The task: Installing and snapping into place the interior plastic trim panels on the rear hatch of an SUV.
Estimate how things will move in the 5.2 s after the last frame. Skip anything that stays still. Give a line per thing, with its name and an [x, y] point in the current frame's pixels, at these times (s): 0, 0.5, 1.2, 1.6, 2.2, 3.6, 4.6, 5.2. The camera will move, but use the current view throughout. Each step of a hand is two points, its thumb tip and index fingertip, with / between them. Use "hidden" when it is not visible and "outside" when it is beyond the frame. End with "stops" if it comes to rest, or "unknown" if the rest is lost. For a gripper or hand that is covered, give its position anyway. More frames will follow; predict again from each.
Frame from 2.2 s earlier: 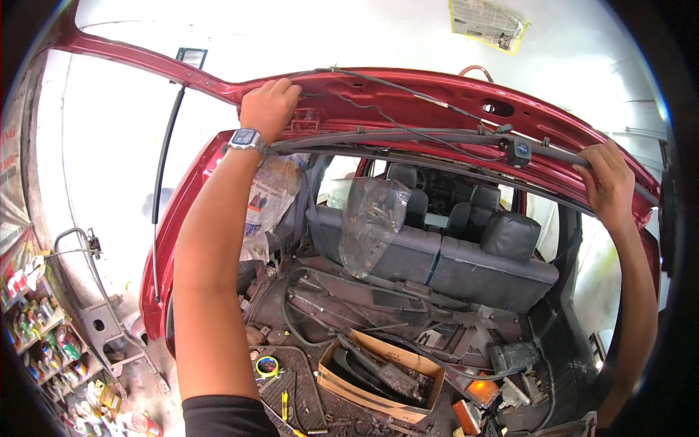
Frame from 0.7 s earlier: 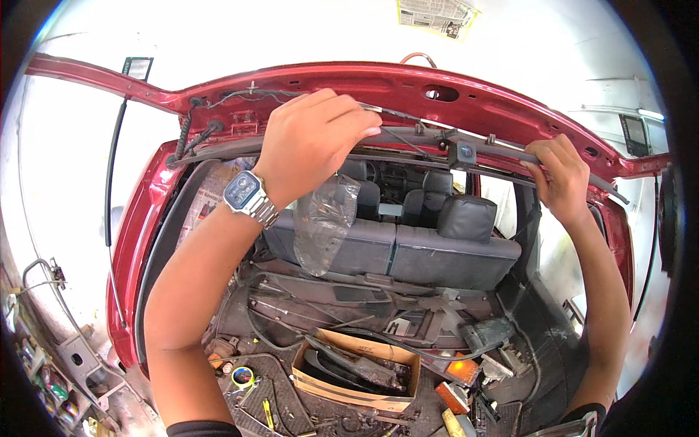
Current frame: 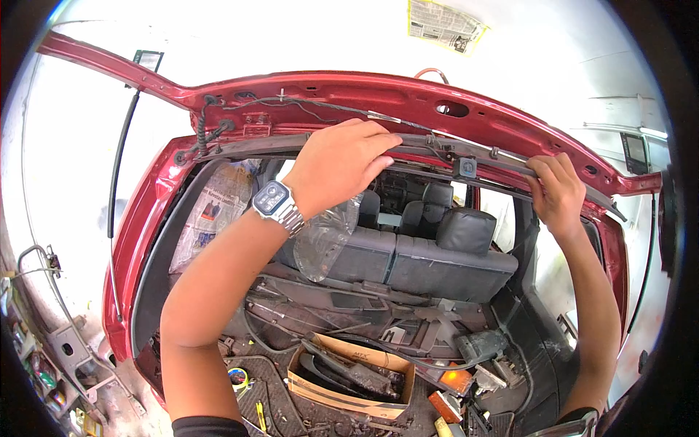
long gray plastic trim panel with small camera: [421, 143] [417, 139] [402, 138] [406, 124] [409, 119] [398, 147] [388, 145] [390, 136]
thin black cable with white tail: [371, 115] [371, 115] [371, 115] [371, 115] [371, 115] [365, 120] [351, 123] [346, 128]
left hand: [391, 162]/[394, 143] [381, 153]/[398, 139] [361, 166]/[373, 137] [263, 152]/[243, 128] [241, 136]/[235, 103] [293, 120]/[289, 114] [277, 130]/[266, 123] [279, 134]/[267, 119]
right hand: [529, 174]/[530, 166] [529, 176]/[530, 164] [541, 178]/[539, 167] [553, 168]/[551, 156] [557, 158]/[555, 146] [540, 190]/[539, 177] [546, 186]/[542, 171] [549, 185]/[545, 170]

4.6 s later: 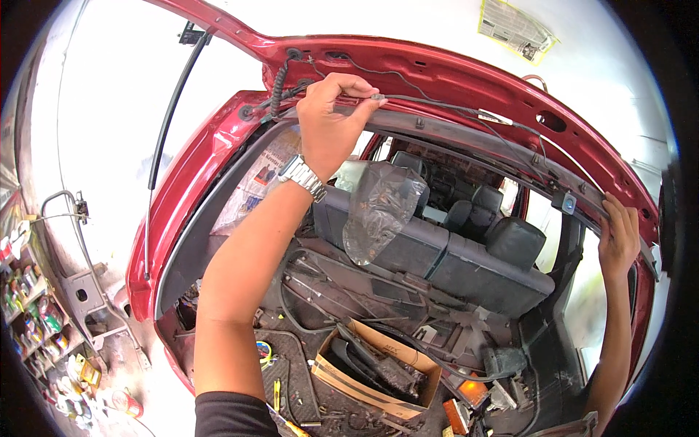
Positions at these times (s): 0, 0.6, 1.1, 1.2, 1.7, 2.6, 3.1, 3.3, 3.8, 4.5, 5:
long gray plastic trim panel with small camera: [470, 140] [471, 132] [473, 132] [475, 131] [485, 127] [486, 133] [489, 119] [490, 114] [512, 119] [513, 109] [511, 107]
thin black cable with white tail: [464, 110] [458, 114] [462, 121] [465, 121] [486, 109] [486, 105] [486, 102] [488, 100] [492, 94] [500, 84] [500, 84]
left hand: [370, 99]/[362, 89] [375, 103]/[367, 84] [376, 100]/[373, 78] [377, 100]/[371, 77] [404, 82]/[404, 75] [410, 77]/[405, 71] [411, 72]/[404, 71] [406, 71]/[405, 69] [413, 91]/[407, 70] [410, 77]/[396, 57] [407, 84]/[395, 59]
right hand: [607, 218]/[608, 203] [609, 218]/[609, 202] [612, 215]/[612, 199] [612, 215]/[613, 199] [613, 209]/[614, 195] [603, 207]/[606, 198] [603, 196]/[606, 187] [603, 192]/[607, 184] [597, 184]/[602, 178] [599, 176]/[607, 168] [595, 178]/[608, 162]

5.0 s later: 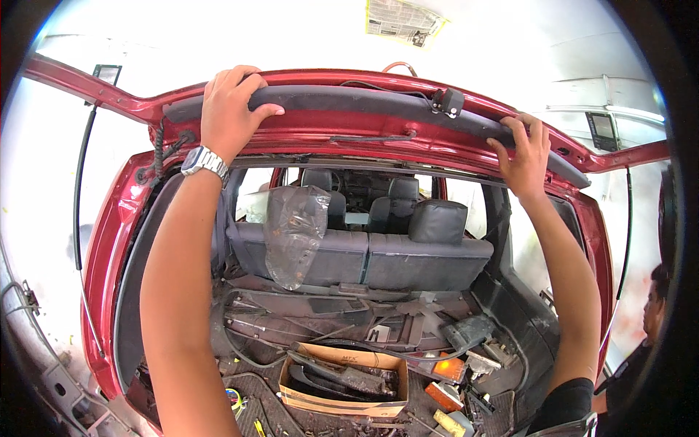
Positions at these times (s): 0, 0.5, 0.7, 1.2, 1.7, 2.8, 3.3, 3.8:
long gray plastic trim panel with small camera: [382, 102] [371, 102] [371, 102] [363, 101] [357, 98] [384, 100] [443, 116] [459, 129]
left hand: [275, 111]/[259, 90] [283, 107]/[265, 86] [284, 107]/[268, 85] [287, 106]/[270, 85] [291, 105]/[272, 84] [292, 106]/[270, 82] [255, 106]/[238, 87] [228, 111]/[213, 94]
right hand: [495, 139]/[505, 119] [431, 118]/[421, 91] [427, 108]/[413, 91] [398, 121]/[399, 98] [368, 103]/[367, 82] [517, 155]/[521, 122] [562, 182]/[586, 168] [567, 191]/[566, 183]

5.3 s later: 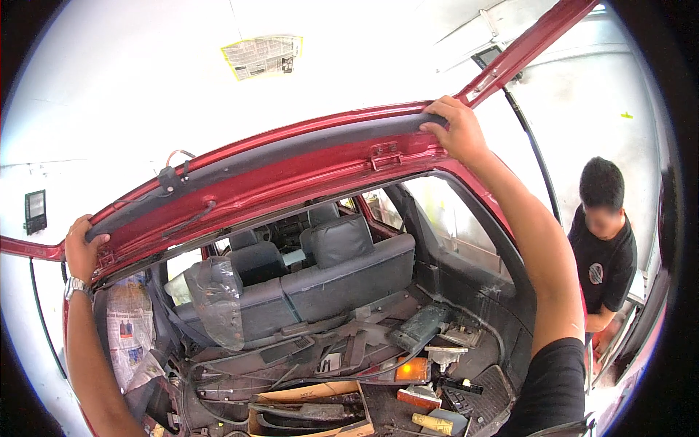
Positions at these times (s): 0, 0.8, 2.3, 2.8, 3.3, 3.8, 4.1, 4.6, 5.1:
long gray plastic trim panel with small camera: [246, 160] [240, 163] [209, 179] [209, 176] [207, 177] [205, 177] [203, 179] [209, 176] [210, 173]
thin black cable with white tail: hidden hidden [160, 182] hidden hidden hidden [163, 173] [186, 171] [195, 168]
left hand: [101, 240]/[87, 232] [106, 238]/[91, 229] [112, 232]/[97, 224] [142, 185]/[135, 160] [207, 156]/[184, 153] [191, 157]/[176, 153] [176, 160]/[175, 167] [186, 164]/[186, 164] [187, 165]/[189, 161]
right hand: [424, 128]/[426, 114] [431, 125]/[426, 101] [232, 176]/[250, 135] [229, 179]/[247, 136] [223, 181]/[238, 139] [218, 180]/[233, 139] [220, 179]/[236, 136] [232, 179]/[246, 136] [246, 175]/[242, 139]

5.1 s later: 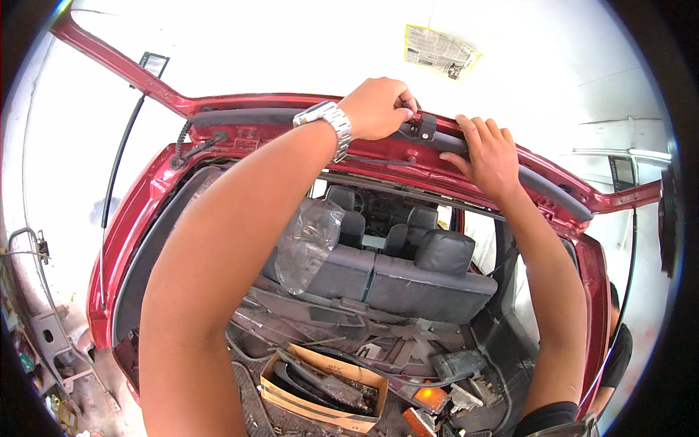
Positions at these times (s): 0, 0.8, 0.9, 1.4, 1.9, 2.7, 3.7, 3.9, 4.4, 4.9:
long gray plastic trim panel with small camera: [415, 133] [410, 139] [410, 141] [416, 143] [418, 142] [420, 139] [426, 141] [428, 141] [425, 141] [432, 141]
left hand: [410, 114]/[409, 111] [415, 128]/[415, 127] [417, 129]/[415, 128] [420, 119]/[415, 122] [400, 133]/[402, 127] [405, 129]/[415, 114] [402, 142]/[403, 114] stops
right hand: [446, 156]/[461, 125] [448, 159]/[449, 137] [448, 160]/[449, 139] [444, 161]/[448, 139] [442, 161]/[449, 137] [446, 161]/[455, 132] [442, 160]/[455, 140] stops

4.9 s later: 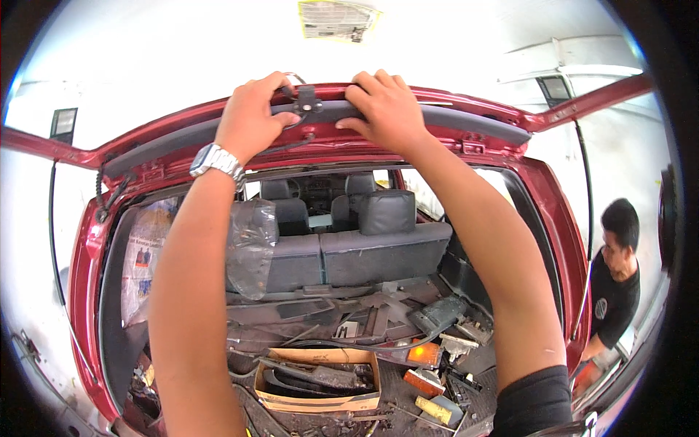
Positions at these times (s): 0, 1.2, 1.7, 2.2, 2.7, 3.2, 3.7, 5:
long gray plastic trim panel with small camera: [322, 111] [320, 112] [324, 111] [338, 112] [345, 113] [345, 116] [345, 118] [341, 122]
thin black cable with white tail: [289, 93] [282, 92] [279, 92] [399, 97] stops
left hand: [290, 120]/[283, 92] [282, 121]/[275, 95] [274, 121]/[269, 94] [265, 124]/[262, 101] [259, 126]/[256, 105] [260, 132]/[257, 107] [258, 136]/[259, 111] [267, 132]/[268, 112]
right hand: [339, 124]/[348, 100] [416, 125]/[425, 99] [494, 131]/[510, 116] [506, 132]/[514, 119] [506, 132]/[509, 121] [505, 139]/[508, 124] [506, 140]/[507, 126] [499, 143]/[504, 133]

